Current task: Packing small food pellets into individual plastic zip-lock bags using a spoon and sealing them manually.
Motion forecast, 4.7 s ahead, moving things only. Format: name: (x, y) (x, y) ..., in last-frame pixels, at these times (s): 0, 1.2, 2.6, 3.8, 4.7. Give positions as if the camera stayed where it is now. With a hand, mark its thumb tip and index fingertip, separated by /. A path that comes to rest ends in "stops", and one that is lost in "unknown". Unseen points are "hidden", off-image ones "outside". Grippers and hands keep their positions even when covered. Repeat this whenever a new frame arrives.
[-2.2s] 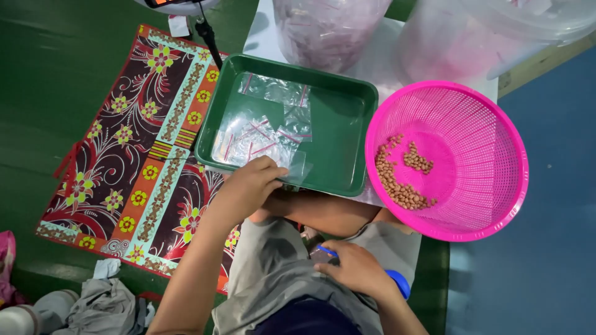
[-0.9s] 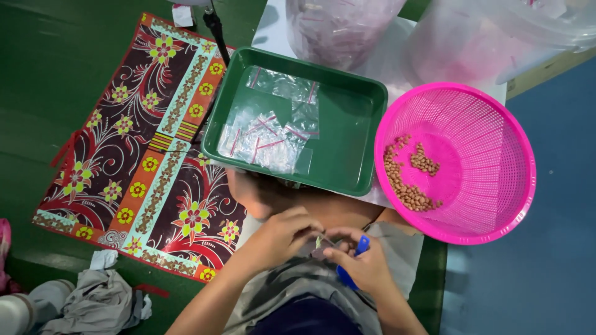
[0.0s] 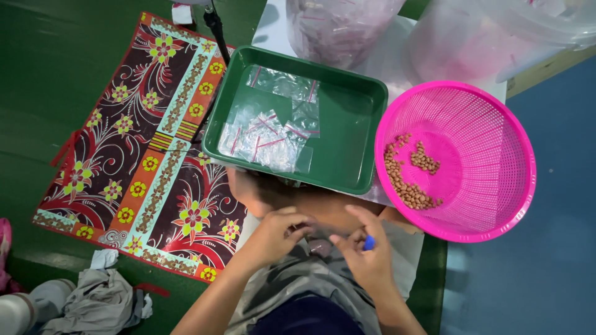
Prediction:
blue plastic spoon: (368, 246) (350, 256) (349, 241) (348, 239) (452, 183)
small clear zip-lock bag: (315, 234) (321, 235) (323, 242) (319, 243) (306, 215)
left hand: (307, 232)/(314, 224) (318, 246)/(314, 242) (313, 250)/(322, 239) (306, 243)/(313, 236) (295, 220)/(297, 212)
right hand: (334, 241)/(348, 210) (324, 247)/(327, 239) (329, 241)/(327, 238) (329, 240)/(326, 236) (457, 208)/(465, 193)

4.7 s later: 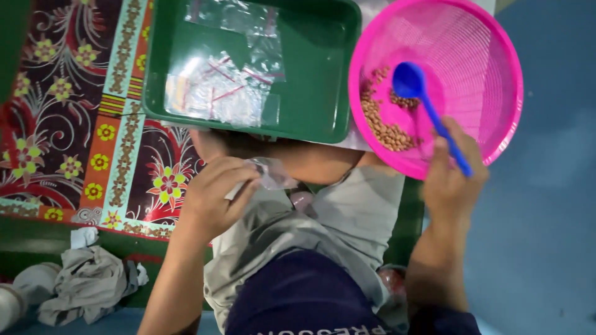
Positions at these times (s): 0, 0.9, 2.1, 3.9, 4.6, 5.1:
blue plastic spoon: (430, 112) (440, 120) (360, 217) (348, 195) (335, 198) (335, 197)
small clear zip-lock bag: (268, 174) (278, 141) (291, 176) hidden hidden hidden
left hand: (256, 182)/(256, 173) (266, 141)/(265, 142) (285, 191)/(279, 188) outside (252, 94)/(255, 94) (244, 84)/(243, 76)
right hand: (437, 140)/(446, 121) (466, 142)/(455, 126) (342, 210)/(342, 193) (324, 200)/(322, 189) (315, 208)/(313, 196) (313, 206)/(313, 196)

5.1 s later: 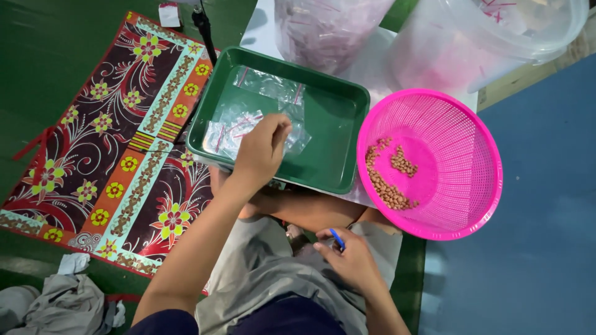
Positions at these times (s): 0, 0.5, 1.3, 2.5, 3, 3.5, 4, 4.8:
blue plastic spoon: (340, 243) (346, 256) (348, 250) (351, 249) (351, 249) (353, 248) (342, 252) (353, 251)
small clear zip-lock bag: (294, 138) (320, 228) (306, 225) (310, 211) (309, 208) (313, 211) (306, 225) (313, 240)
left hand: (287, 133)/(287, 127) (314, 223)/(318, 217) (296, 226)/(297, 219) (292, 214)/(297, 208) (291, 213)/(294, 206) (293, 214)/(293, 213) (311, 241)/(309, 238) (304, 248)/(303, 245)
right hand: (320, 248)/(320, 239) (322, 247)/(326, 221) (326, 235)/(325, 231) (331, 229)/(332, 223) (331, 228)/(332, 223) (332, 228)/(344, 229) (318, 239)/(318, 230) (322, 242)/(325, 241)

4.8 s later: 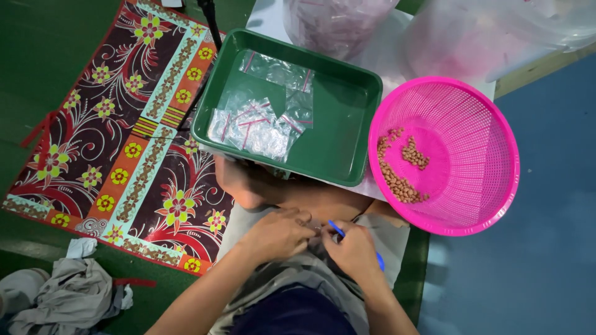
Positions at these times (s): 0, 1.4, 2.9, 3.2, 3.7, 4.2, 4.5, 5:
blue plastic spoon: (357, 245) (345, 229) stops
small clear zip-lock bag: (317, 233) (312, 214) stops
left hand: (307, 241)/(306, 237) (305, 221)/(304, 215) stops

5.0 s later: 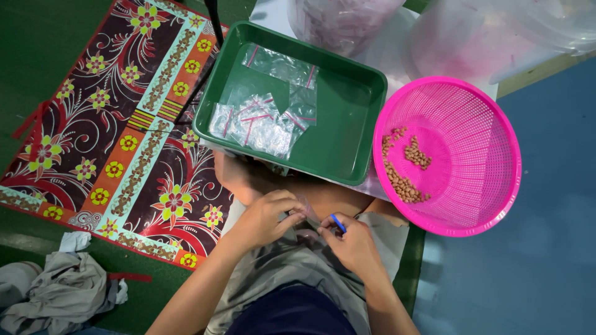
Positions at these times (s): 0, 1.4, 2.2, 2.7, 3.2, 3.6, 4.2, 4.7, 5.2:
blue plastic spoon: (342, 226) (341, 226) (341, 227) (341, 227) (346, 232) (463, 225) (437, 188) (458, 187) (383, 162)
small clear zip-lock bag: (308, 210) (308, 211) (308, 211) (307, 211) (308, 213) (296, 182) (311, 175) (333, 160) (330, 138)
spoonful of brown pellets: hidden hidden hidden hidden hidden hidden (406, 168) (425, 162) (344, 138)
left hand: (301, 218)/(302, 212) (300, 218)/(302, 212) (300, 218)/(301, 212) (299, 218)/(301, 211) (298, 218)/(301, 213) (286, 192)/(286, 182) (303, 178)/(298, 173) (327, 159)/(324, 156) (331, 145)/(320, 132)
right hand: (324, 233)/(325, 231) (322, 233)/(324, 231) (322, 234)/(324, 230) (322, 234)/(324, 230) (324, 234)/(325, 230) (535, 252)/(494, 228) (447, 200)/(440, 191) (476, 200)/(464, 188) (399, 195)/(394, 177)

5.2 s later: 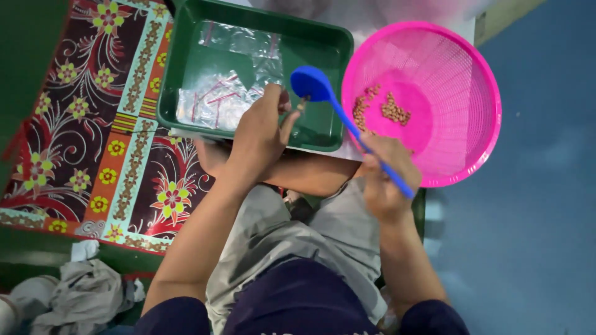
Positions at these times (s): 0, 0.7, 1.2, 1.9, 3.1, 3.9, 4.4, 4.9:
blue plastic spoon: (346, 122) (387, 222) (340, 220) (350, 217) (340, 206) (343, 206) (345, 202) (330, 216)
small clear zip-lock bag: (295, 106) (279, 129) (321, 204) (334, 197) (319, 203) (325, 196) (326, 195) (314, 198)
spoonful of brown pellets: (304, 102) (287, 131) (326, 207) (343, 203) (324, 207) (332, 198) (333, 197) (320, 198)
left hand: (297, 114)/(284, 102) (281, 137)/(277, 133) (306, 211)/(311, 195) (286, 116)/(284, 107) (303, 207)/(310, 204) outside outside (278, 197)/(284, 172)
right hand: (367, 155)/(361, 137) (425, 240)/(409, 227) (311, 217)/(319, 189) (322, 209)/(333, 182) (304, 207)/(312, 185) (318, 204)/(319, 184) (319, 202)/(320, 183) (311, 210)/(314, 183)

